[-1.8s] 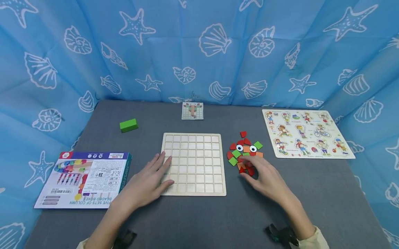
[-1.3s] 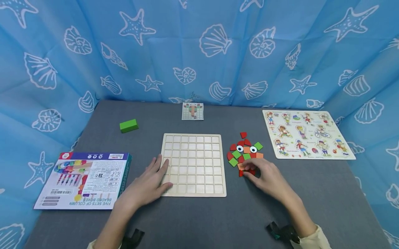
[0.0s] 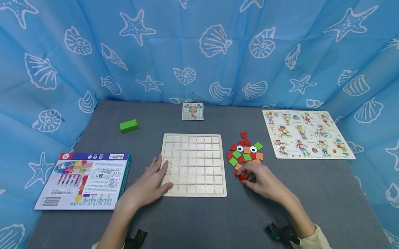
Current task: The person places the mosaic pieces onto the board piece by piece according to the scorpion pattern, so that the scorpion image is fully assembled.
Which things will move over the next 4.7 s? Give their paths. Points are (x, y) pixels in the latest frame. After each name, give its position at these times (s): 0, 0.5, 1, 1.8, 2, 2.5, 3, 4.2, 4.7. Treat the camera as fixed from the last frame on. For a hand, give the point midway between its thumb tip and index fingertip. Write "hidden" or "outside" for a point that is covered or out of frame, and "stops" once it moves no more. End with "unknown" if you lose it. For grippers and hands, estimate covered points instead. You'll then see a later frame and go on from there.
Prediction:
red quarter-circle tile: (242, 177) (235, 169) (226, 153) (216, 147) stops
green square tile: (233, 162) (233, 162) (233, 162) (233, 162) (233, 162) (233, 162) (233, 161) (221, 152) (210, 146)
right hand: (244, 179) (238, 169) (229, 156) (220, 148) (219, 147) (226, 149) (236, 162) (227, 151) (214, 147)

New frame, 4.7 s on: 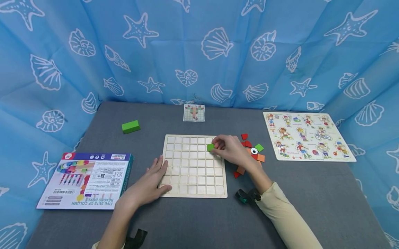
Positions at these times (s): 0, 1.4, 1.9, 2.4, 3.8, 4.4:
red quarter-circle tile: (244, 136) hidden (245, 136) (245, 135) (208, 141) (209, 141)
right hand: (215, 149) (241, 141) (248, 138) (245, 136) (211, 140) (211, 140)

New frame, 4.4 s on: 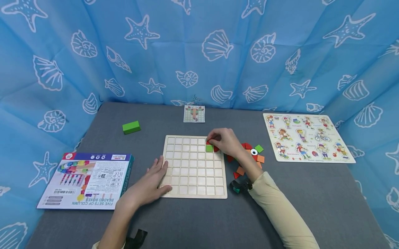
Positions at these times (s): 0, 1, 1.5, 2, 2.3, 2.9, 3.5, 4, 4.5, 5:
round white eye tile: hidden (241, 151) (242, 151) (238, 146) (226, 143) (206, 140) (201, 141) stops
right hand: (211, 141) (244, 149) (245, 153) (240, 146) (230, 143) (209, 142) (204, 141) (206, 142) (219, 145) (233, 158)

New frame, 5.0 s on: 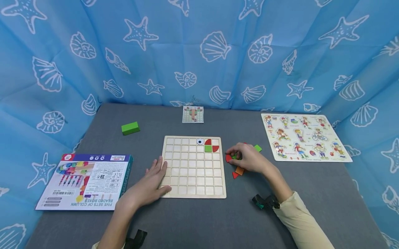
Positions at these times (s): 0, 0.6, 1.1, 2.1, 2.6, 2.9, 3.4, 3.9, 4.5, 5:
red quarter-circle tile: (228, 158) (226, 159) (223, 153) (200, 148) stops
right hand: (231, 158) (233, 160) (225, 154) (203, 147) (205, 148) (213, 148) (237, 148) (249, 152) stops

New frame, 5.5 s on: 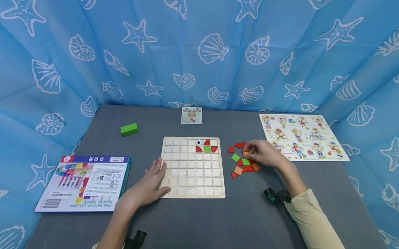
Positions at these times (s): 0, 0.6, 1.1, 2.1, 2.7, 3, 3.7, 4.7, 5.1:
orange square tile: (246, 154) (231, 150) (203, 148) (191, 149) stops
red quarter-circle tile: (231, 150) (231, 150) (231, 150) (231, 150) (231, 150) (231, 150) (227, 148) (186, 148) (184, 149)
right hand: (248, 155) (236, 151) (208, 149) (198, 152) (227, 150) (235, 150) (233, 148) (189, 148) (187, 150)

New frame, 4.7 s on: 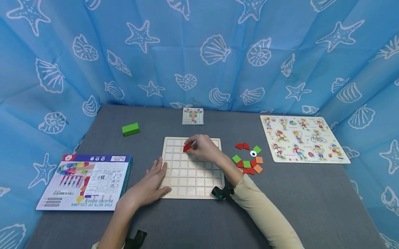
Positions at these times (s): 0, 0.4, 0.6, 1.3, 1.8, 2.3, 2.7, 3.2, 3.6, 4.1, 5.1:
green square tile: (236, 159) (236, 159) (236, 159) hidden hidden (237, 158) (234, 157) (215, 152) (194, 150) (179, 149) (177, 149)
right hand: (190, 148) (188, 150) (188, 151) (204, 152) (230, 156) (239, 159) (236, 157) (220, 152) (200, 151) (184, 150) (200, 153)

